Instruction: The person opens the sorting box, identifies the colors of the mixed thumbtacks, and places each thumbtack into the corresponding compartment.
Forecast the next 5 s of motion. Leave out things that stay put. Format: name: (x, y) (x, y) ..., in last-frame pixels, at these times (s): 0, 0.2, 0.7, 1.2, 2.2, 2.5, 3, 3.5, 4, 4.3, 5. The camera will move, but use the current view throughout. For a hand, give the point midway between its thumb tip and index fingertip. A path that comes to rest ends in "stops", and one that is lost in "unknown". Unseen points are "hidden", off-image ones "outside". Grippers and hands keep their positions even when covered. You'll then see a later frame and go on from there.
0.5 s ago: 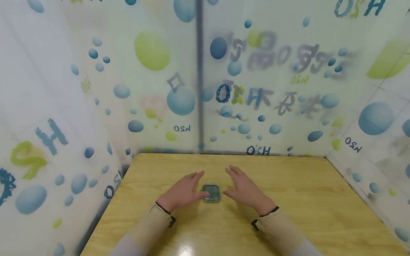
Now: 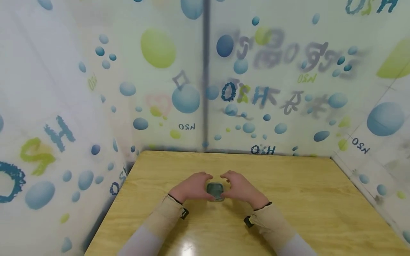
right hand: (217, 187) (215, 190) (214, 193) (214, 193) (215, 183) (217, 181) (219, 180) (219, 179) (218, 180) (218, 181) (230, 173)

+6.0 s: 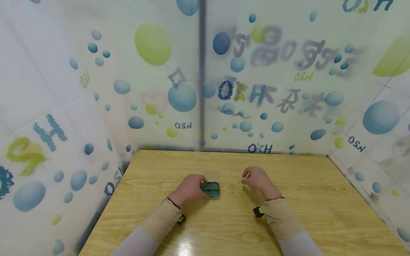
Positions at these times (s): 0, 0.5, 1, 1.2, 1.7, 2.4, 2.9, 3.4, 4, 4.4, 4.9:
green thumbtack: (242, 186) hidden hidden hidden hidden hidden hidden hidden (239, 187) (234, 183) (235, 174)
right hand: (239, 181) (240, 189) (240, 189) (240, 189) (240, 189) (242, 189) (240, 189) (239, 191) (239, 190) (231, 183) (230, 172)

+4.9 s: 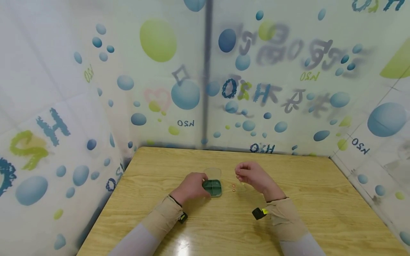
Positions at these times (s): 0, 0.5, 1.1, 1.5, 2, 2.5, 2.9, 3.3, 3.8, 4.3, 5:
green thumbtack: (237, 174) (241, 163) (251, 163) (255, 162) (256, 162) (243, 164) (226, 174) (217, 180) (212, 183) stops
right hand: (232, 171) (238, 165) (250, 163) (253, 163) (253, 162) (241, 166) (224, 174) (213, 182) (209, 185) stops

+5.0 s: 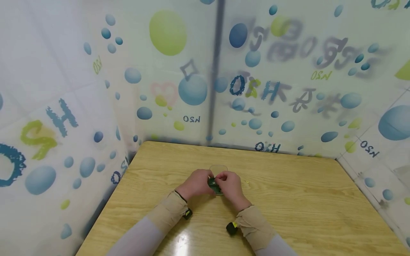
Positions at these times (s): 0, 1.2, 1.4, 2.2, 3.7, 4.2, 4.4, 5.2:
right hand: (213, 179) (229, 174) (234, 171) (242, 178) (244, 182) stops

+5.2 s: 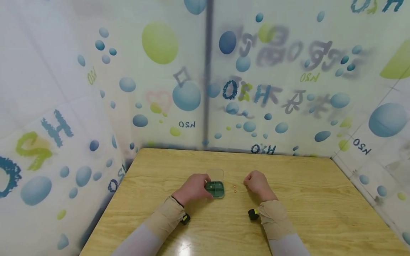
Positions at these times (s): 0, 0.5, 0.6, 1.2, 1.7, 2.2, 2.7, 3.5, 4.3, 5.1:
yellow thumbtack: (245, 186) (242, 178) (241, 178) (239, 179) (239, 178) (241, 172) (242, 172) (229, 178) (222, 182) (219, 185)
right hand: (242, 184) (238, 179) (238, 178) (234, 177) (235, 176) (239, 173) (240, 172) (225, 179) (219, 183) (218, 183)

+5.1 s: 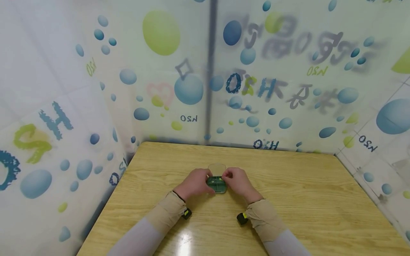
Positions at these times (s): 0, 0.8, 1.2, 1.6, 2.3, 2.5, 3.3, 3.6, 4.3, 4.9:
right hand: (219, 178) (228, 173) (231, 175) (232, 178) (233, 182) (233, 182) (233, 181) (233, 181) (232, 179) (233, 177)

